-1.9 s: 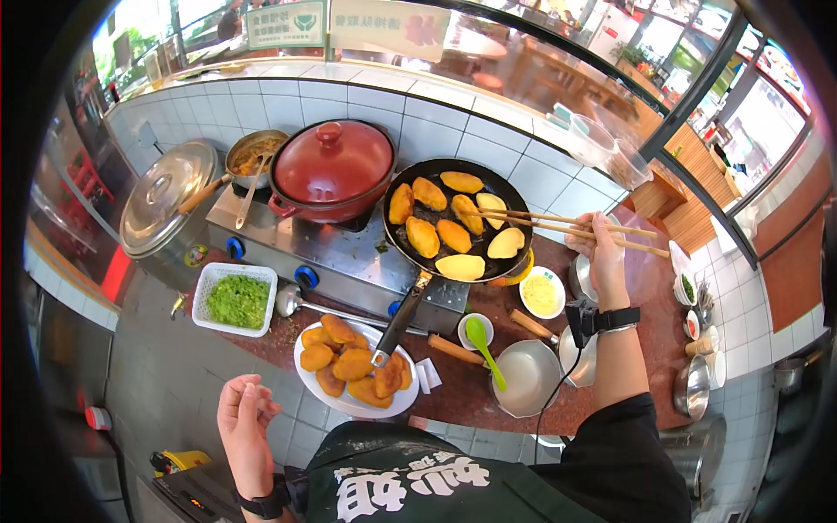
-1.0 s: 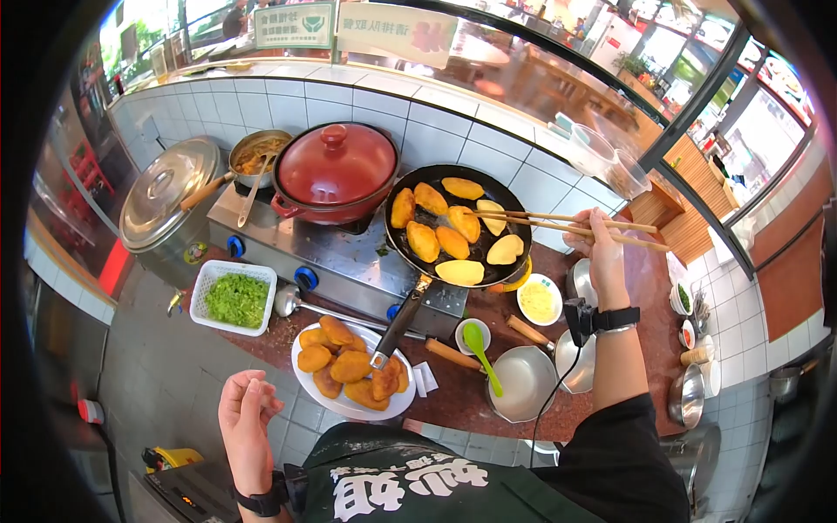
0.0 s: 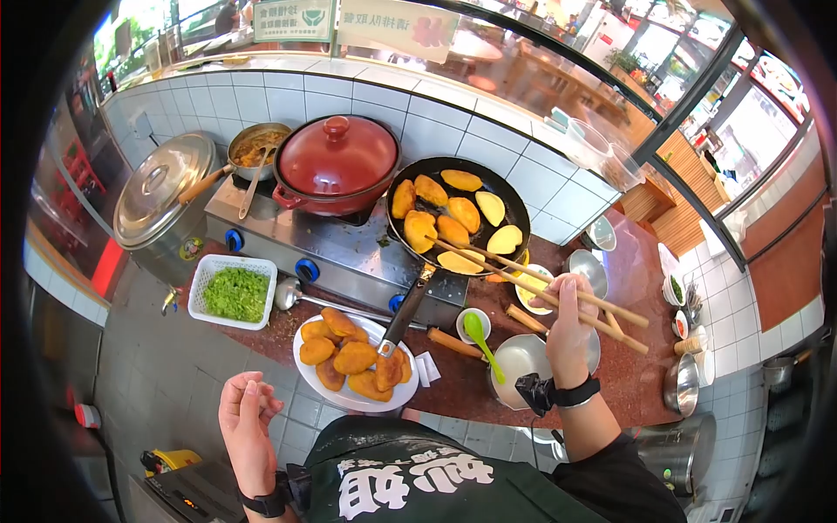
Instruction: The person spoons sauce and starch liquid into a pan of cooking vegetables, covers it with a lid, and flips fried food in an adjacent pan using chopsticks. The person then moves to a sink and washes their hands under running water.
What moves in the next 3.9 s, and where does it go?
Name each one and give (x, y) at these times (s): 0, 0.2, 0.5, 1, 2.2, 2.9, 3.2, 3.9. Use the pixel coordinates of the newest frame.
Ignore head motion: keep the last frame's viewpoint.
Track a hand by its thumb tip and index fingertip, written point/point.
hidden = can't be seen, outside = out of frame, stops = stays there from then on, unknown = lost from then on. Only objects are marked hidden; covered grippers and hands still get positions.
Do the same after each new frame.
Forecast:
long wooden cooking chopsticks: (543, 289) (537, 290) (549, 283) (524, 287) (519, 249) (516, 240) (514, 235) (511, 231)
right hand: (570, 277)/(554, 287) (564, 288)/(548, 295) (586, 276)/(568, 284) (545, 291)/(532, 301) (522, 233)/(508, 235) (553, 234)/(540, 237) (550, 220)/(534, 229) (518, 216)/(507, 222)

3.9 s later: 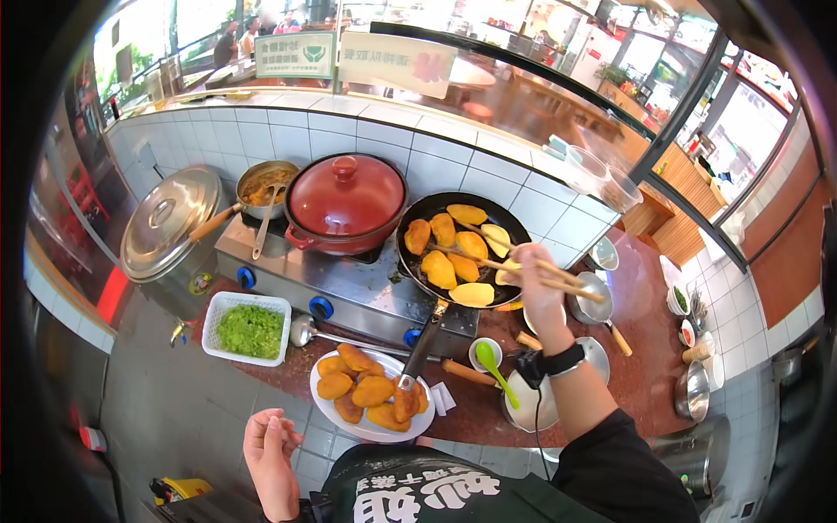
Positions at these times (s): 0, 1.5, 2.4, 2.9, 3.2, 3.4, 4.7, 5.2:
long wooden cooking chopsticks: (521, 267) (547, 255) (530, 259) (550, 228) (564, 210) (564, 210) (561, 399) (546, 426)
left hand: (272, 418)/(278, 415) (267, 420)/(274, 417) (259, 421)/(267, 413) (265, 423)/(271, 413) (266, 422)/(272, 419) (269, 422)/(275, 419) (293, 468)/(311, 469) outside/(188, 488)
right hand: (526, 252)/(516, 257) (565, 243)/(548, 251) (534, 246)/(524, 250) (555, 215)/(545, 222) (584, 195)/(572, 203) (585, 195)/(573, 202) (553, 414)/(556, 408) (576, 428)/(576, 411)

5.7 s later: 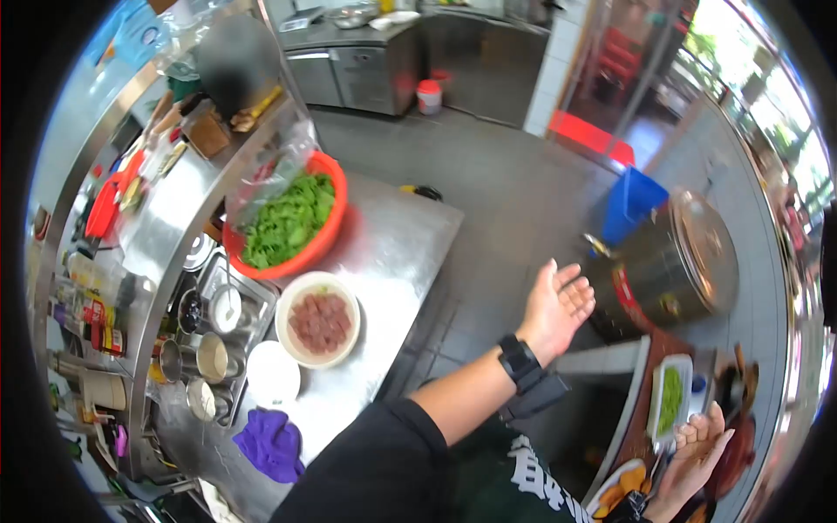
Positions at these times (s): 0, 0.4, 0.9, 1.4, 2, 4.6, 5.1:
pair of wooden chopsticks: hidden hidden hidden hidden hidden (338, 20) (276, 17)
large stainless steel mixing bowl: (353, 16) (353, 16) (353, 16) (353, 16) (353, 16) (225, 66) (216, 105)
left hand: (552, 263)/(577, 271) (481, 147)/(501, 146) (393, 88)/(402, 81) (382, 28)/(384, 28) (308, 27)/(311, 25) (233, 50)/(232, 53) (216, 68)/(216, 70)
right hand: (729, 429)/(716, 404) (714, 207)/(692, 204) (546, 13)/(531, 21) outside (367, 0)/(360, 6) (339, 20)/(340, 21) (275, 21)/(275, 21)

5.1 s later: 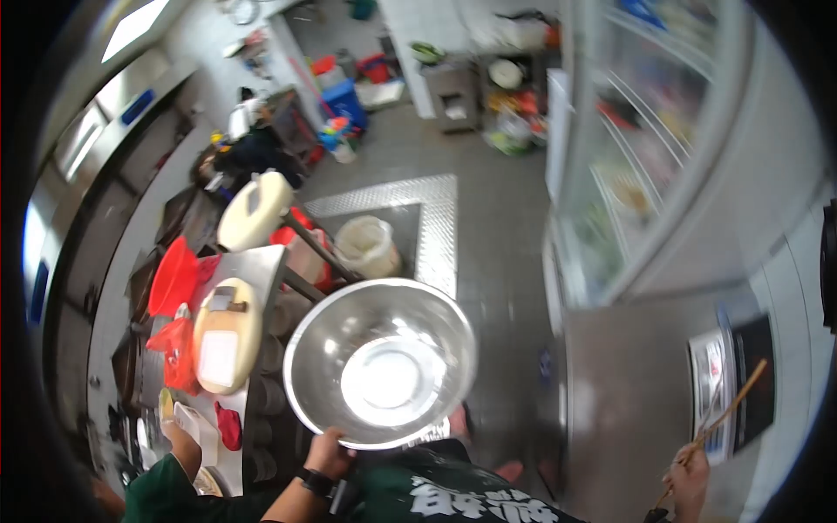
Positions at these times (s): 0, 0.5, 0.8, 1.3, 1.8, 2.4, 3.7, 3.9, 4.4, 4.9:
pair of wooden chopsticks: (713, 429) (424, 166) (390, 115) (373, 85) (352, 79) (327, 74) (359, 33) (362, 30) (374, 14) (384, 12)
large stainless steel mixing bowl: (381, 363) (395, 243) (389, 189) (372, 141) (357, 113) (337, 99) (362, 46) (364, 44) (376, 22) (384, 17)
left hand: (343, 431)/(344, 428) (344, 284)/(350, 283) (348, 217)/(352, 217) (352, 152)/(355, 155) (348, 114)/(348, 117) (334, 94)/(334, 97) (353, 47)/(353, 48) (355, 44)/(355, 45) (368, 25)/(368, 25) (377, 19)/(378, 20)
right hand: (677, 465)/(680, 461) (445, 205)/(446, 200) (409, 142)/(410, 141) (386, 99)/(388, 99) (384, 62)/(384, 67) (373, 55)/(373, 59) (381, 26)/(381, 27) (382, 24)/(382, 25) (397, 5)/(398, 6) outside

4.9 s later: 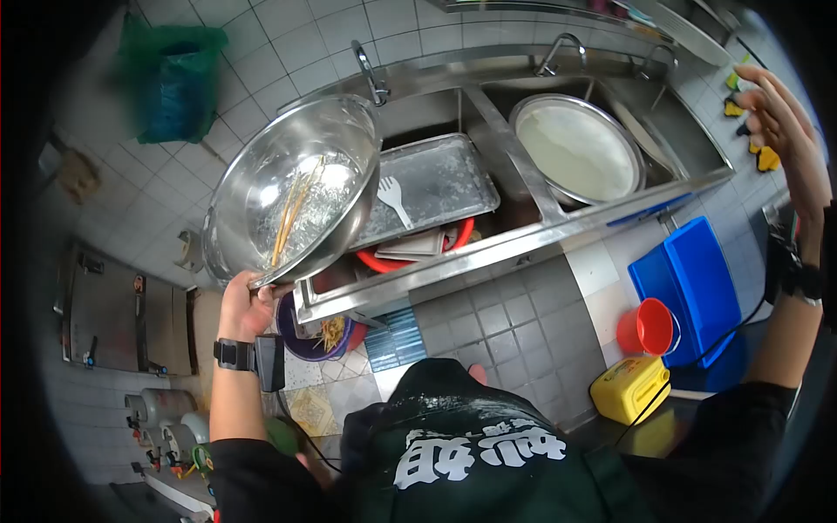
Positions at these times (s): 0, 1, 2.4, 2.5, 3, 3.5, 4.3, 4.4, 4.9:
pair of wooden chopsticks: (294, 212) (379, 171) (341, 119) stops
large stainless steel mixing bowl: (296, 194) (396, 178) (396, 167) stops
left hand: (260, 273)/(272, 276) (378, 219)/(380, 221) (338, 130)/(347, 133) (348, 124)/(356, 128) (366, 117)/(379, 112) (376, 114)/(384, 115) (367, 115)/(382, 126) (371, 113)/(379, 123) (374, 116)/(373, 116)
right hand: (763, 82)/(739, 71) (397, 81)/(400, 80) (386, 96)/(381, 93) (393, 101)/(390, 98) (369, 108)/(365, 114) (376, 137)/(377, 132) (373, 110)/(369, 131) (376, 107)/(370, 128) (375, 105)/(362, 115)

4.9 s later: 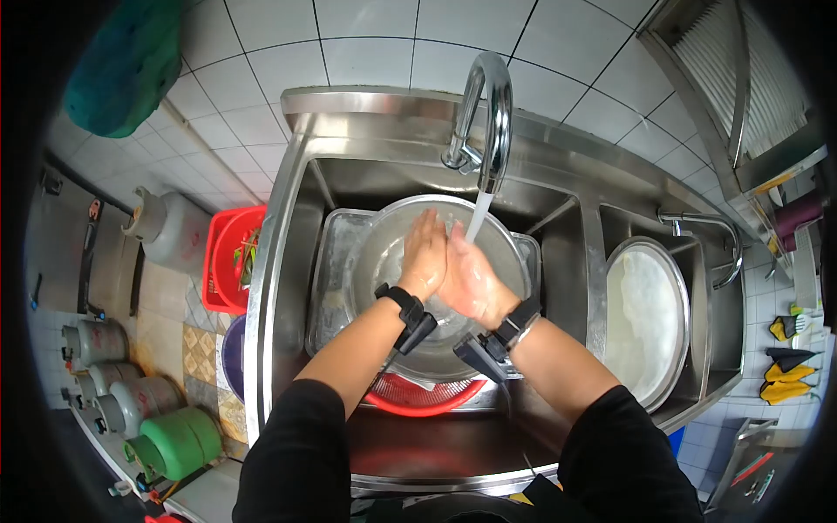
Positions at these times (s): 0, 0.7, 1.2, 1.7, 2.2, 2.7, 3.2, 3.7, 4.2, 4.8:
left hand: (447, 228)/(443, 209) (434, 244)/(433, 239) (465, 262)/(469, 260) (465, 250)/(463, 252) (449, 231)/(449, 230) (500, 263)/(466, 222) (450, 230)/(457, 242) (471, 293)/(470, 292) (462, 268)/(465, 274) (424, 219)/(456, 228)
right hand: (461, 216)/(428, 223) (474, 212)/(454, 209) (500, 170)/(491, 166) (505, 152)/(493, 149) (487, 136)/(483, 134) (516, 145)/(508, 137) (510, 146)/(493, 143) (566, 178)/(535, 161) (518, 168)/(497, 166) (440, 246)/(427, 231)

